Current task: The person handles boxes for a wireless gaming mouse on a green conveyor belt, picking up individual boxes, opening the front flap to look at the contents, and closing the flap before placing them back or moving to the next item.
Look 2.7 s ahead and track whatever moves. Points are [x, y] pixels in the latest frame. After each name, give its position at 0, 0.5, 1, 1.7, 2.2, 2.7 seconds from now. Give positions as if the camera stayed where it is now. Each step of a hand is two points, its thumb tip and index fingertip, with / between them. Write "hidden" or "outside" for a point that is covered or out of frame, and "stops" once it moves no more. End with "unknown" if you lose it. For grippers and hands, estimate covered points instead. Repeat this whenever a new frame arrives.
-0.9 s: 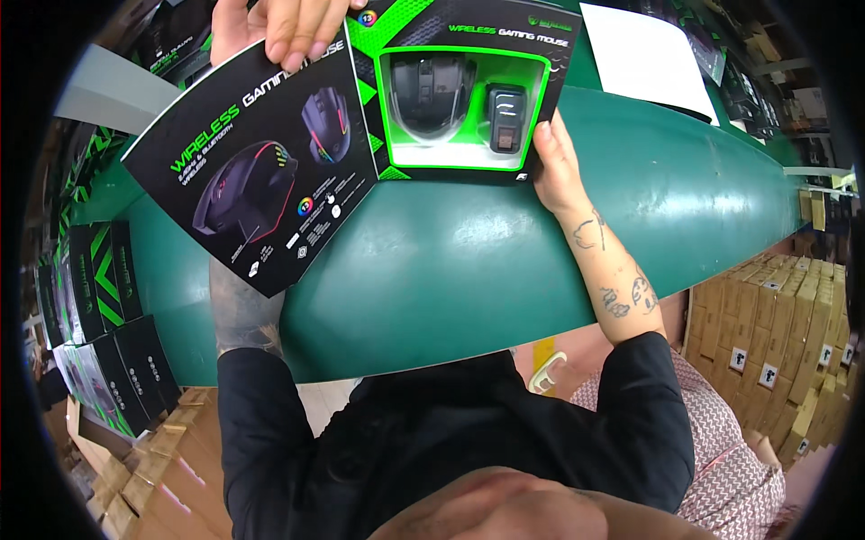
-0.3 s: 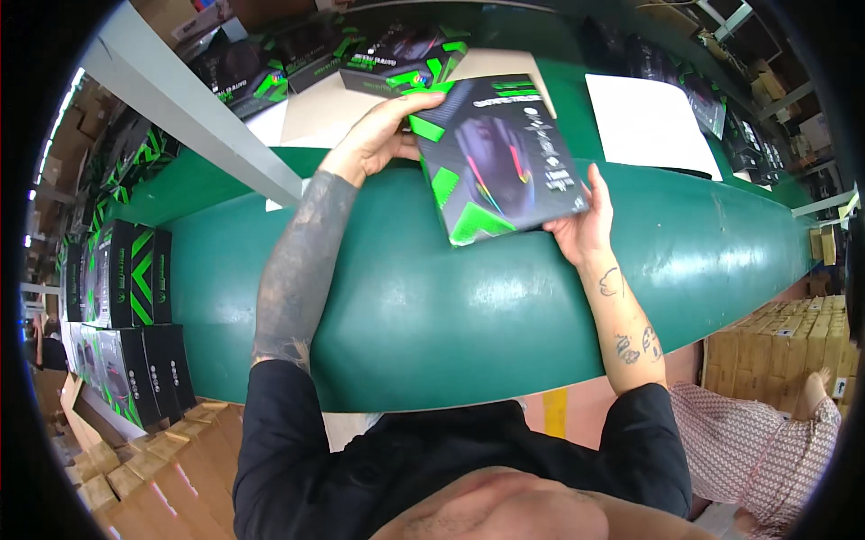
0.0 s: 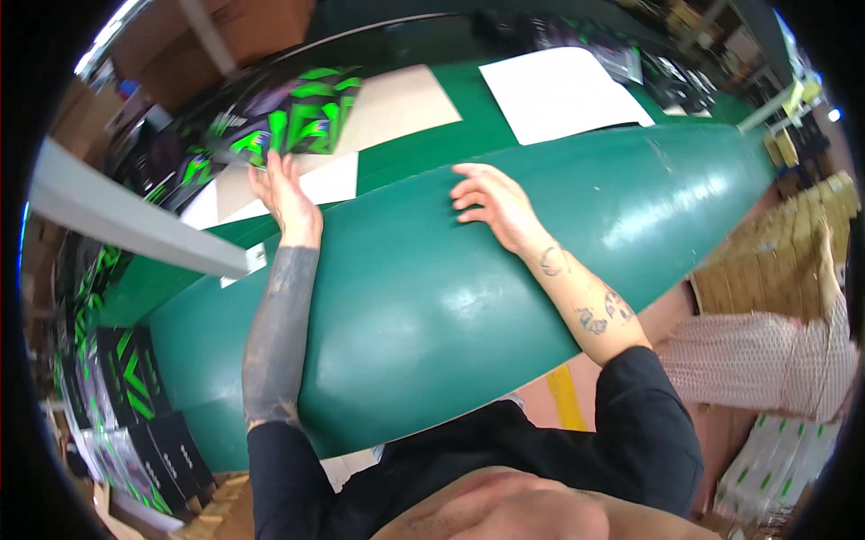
black and green gaming mouse box: [254, 130] [224, 141] stops
white paper sheet: [561, 94] [558, 97] [436, 34] [398, 85] stops
black and green gaming mouse box: hidden [515, 32] [508, 34] [497, 36] [524, 43] [435, 203]
left hand: [271, 153]/[266, 152] [411, 186]/[403, 180] [420, 189]/[411, 185] [416, 191]/[408, 172] [422, 161]/[415, 158] [396, 130]/[382, 122]
right hand: [477, 171]/[459, 169] [562, 92]/[614, 95] [511, 50]/[512, 43] [475, 62]/[496, 37] [548, 79]/[557, 42] [483, 144]/[474, 110]

